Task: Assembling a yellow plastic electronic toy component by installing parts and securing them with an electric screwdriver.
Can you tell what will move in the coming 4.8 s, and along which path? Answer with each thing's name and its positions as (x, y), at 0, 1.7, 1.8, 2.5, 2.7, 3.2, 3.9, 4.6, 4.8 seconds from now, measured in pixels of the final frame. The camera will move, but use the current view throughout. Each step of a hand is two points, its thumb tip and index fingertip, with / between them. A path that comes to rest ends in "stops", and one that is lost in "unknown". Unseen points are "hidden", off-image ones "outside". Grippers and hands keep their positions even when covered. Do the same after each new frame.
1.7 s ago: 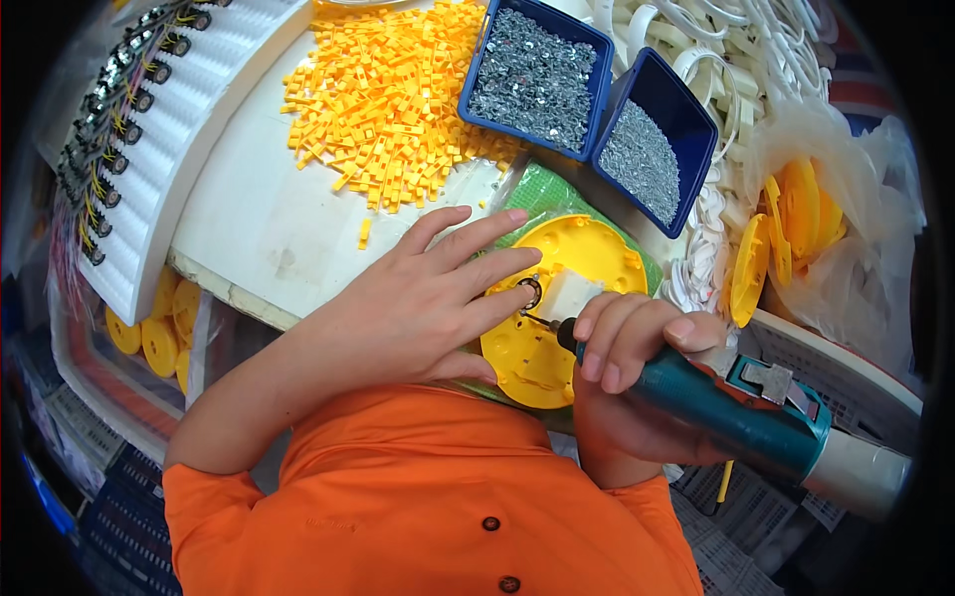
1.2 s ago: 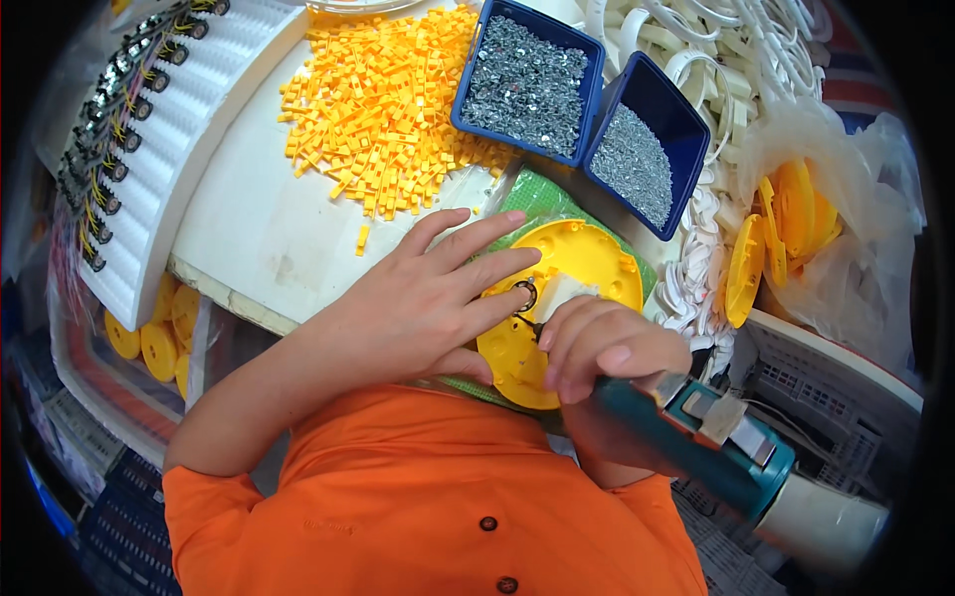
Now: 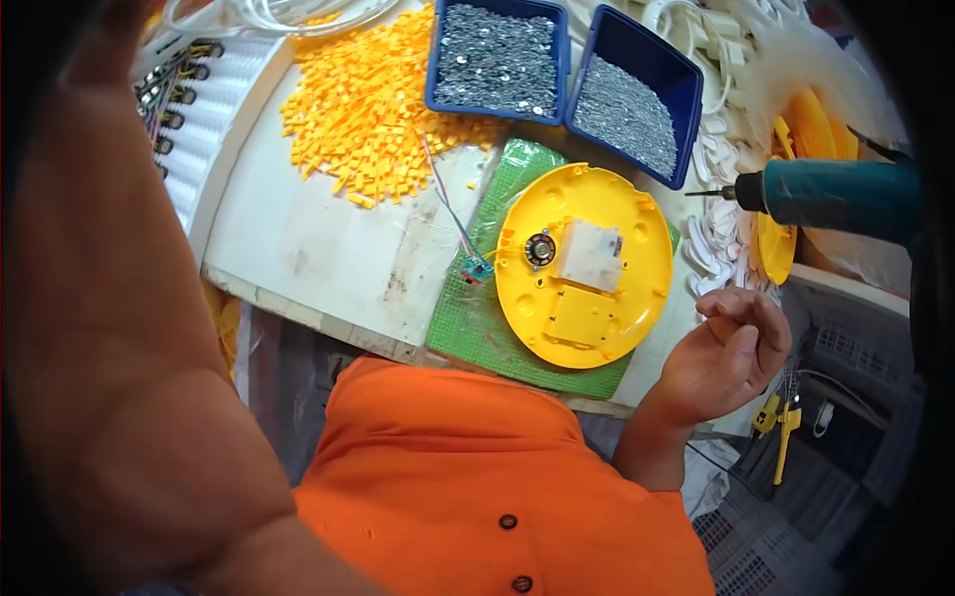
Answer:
yellow soldering iron: (788, 425) (788, 425) (788, 425) (788, 425) (788, 425) (788, 425) (788, 425) (786, 420) (799, 460)
small green circuit board with wires: (475, 270) (458, 277) (459, 281) (486, 280) (480, 279) (476, 276) (469, 267) hidden hidden
left hand: (200, 438)/(71, 134) (438, 271)/(460, 242) (440, 272)/(459, 245) (449, 289)/(461, 276) (445, 303)/(455, 293) (420, 303)/(430, 274) (484, 240)/(479, 231) (478, 340)/(497, 339) (485, 326)/(509, 323)
right hand: (746, 333)/(761, 296) (553, 332)/(562, 298) (532, 331)/(544, 295) (490, 300)/(499, 276) (490, 299)/(495, 275) (486, 295)/(496, 274) (630, 344)/(651, 319) (790, 427)/(787, 425) (798, 468)/(803, 465)

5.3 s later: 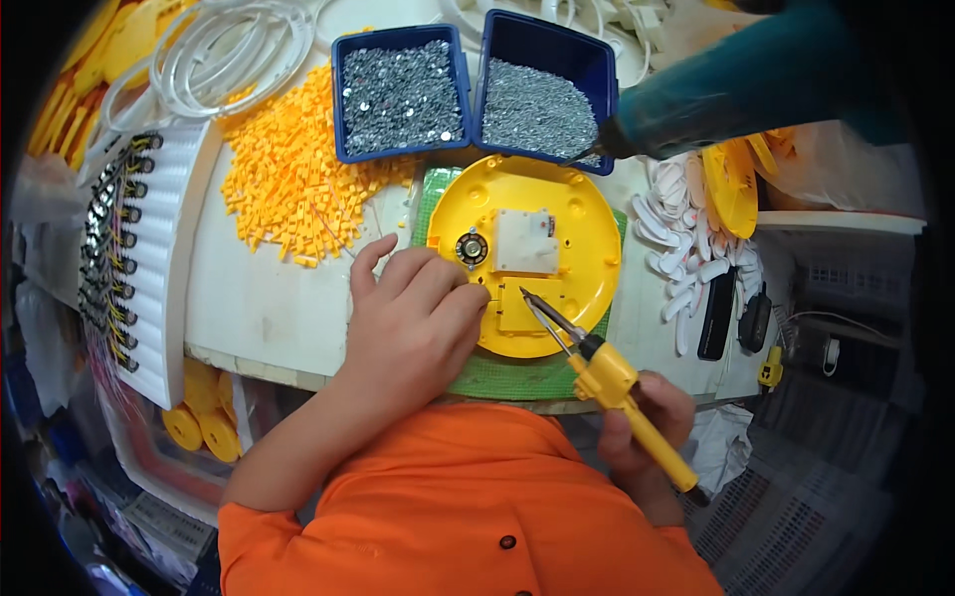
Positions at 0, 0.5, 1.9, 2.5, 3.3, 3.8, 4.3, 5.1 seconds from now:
yellow soldering iron: (609, 377) (597, 373) (608, 371) (608, 366) (622, 408) (616, 406) (614, 406) (645, 383)
left hand: (466, 311)/(474, 302) (477, 296)/(476, 293) (479, 298)/(476, 289) (365, 308)/(377, 287) (527, 351)/(534, 337) (527, 329)/(532, 324) stops
right hand: (604, 418)/(648, 380) (590, 422)/(633, 378) (593, 418)/(645, 378) (603, 415)/(650, 371) (604, 442)/(651, 425) (604, 442)/(649, 417) (599, 439)/(642, 419) (646, 428)/(685, 389)

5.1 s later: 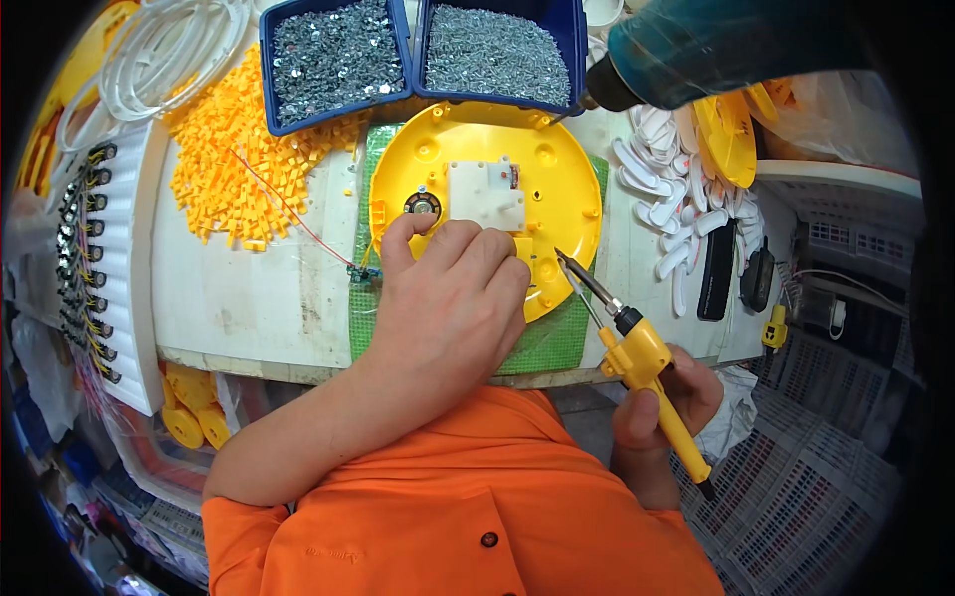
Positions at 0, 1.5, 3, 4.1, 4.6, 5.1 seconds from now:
yellow soldering iron: (639, 355) (611, 385) (646, 368) (622, 391) (688, 298) (689, 264)
small green circuit board with wires: (363, 274) hidden (362, 273) (360, 272) (359, 276) (361, 318)
right hand: (641, 407)/(685, 362) (596, 420)/(640, 396) (641, 412)/(682, 379) (595, 436)/(653, 395) (699, 353)/(729, 305) (705, 318)/(721, 257)

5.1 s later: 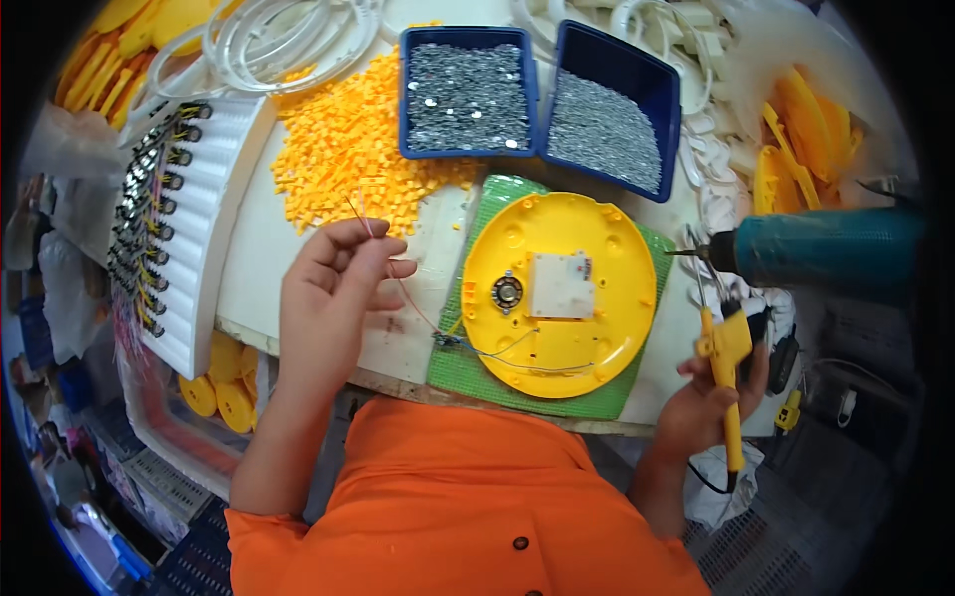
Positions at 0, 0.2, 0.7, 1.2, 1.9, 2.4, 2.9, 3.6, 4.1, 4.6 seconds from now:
yellow soldering iron: (725, 343) (688, 296) (676, 326) (664, 326) (659, 368) (652, 365) (663, 362) (659, 357) stops
left hand: (366, 238)/(373, 236) (453, 262)/(453, 241) (556, 355)/(577, 334) (575, 369)/(581, 354) (540, 298)/(536, 290) (538, 297)/(535, 293) (539, 298)/(533, 292) (539, 284)/(537, 274) stops
right hand: (732, 390)/(752, 340) (654, 312)/(687, 276) (602, 369)/(665, 339) (598, 375)/(659, 342) (678, 399)/(680, 359) (671, 395)/(669, 356) (683, 395)/(681, 356) (677, 394)/(679, 354) unknown

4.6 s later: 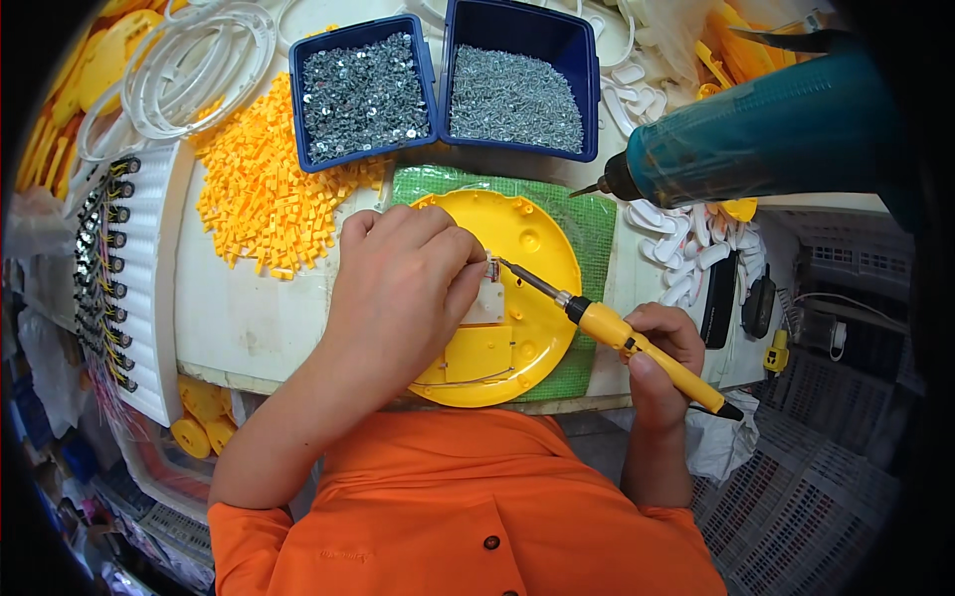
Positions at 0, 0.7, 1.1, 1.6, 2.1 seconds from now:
yellow soldering iron: (609, 328) (627, 328) (629, 327) (706, 331) (783, 388)
round yellow toy base: (480, 298) (480, 298) (480, 298) (500, 295) (473, 294)
left hand: (474, 273)/(465, 265) (473, 271)/(464, 266) (473, 274)/(465, 269) (458, 300)/(456, 239) (416, 325)/(436, 251)
right hand: (636, 365)/(633, 321) (654, 365)/(652, 321) (655, 365)/(651, 321) (722, 366)/(718, 331) (788, 407)/(790, 395)

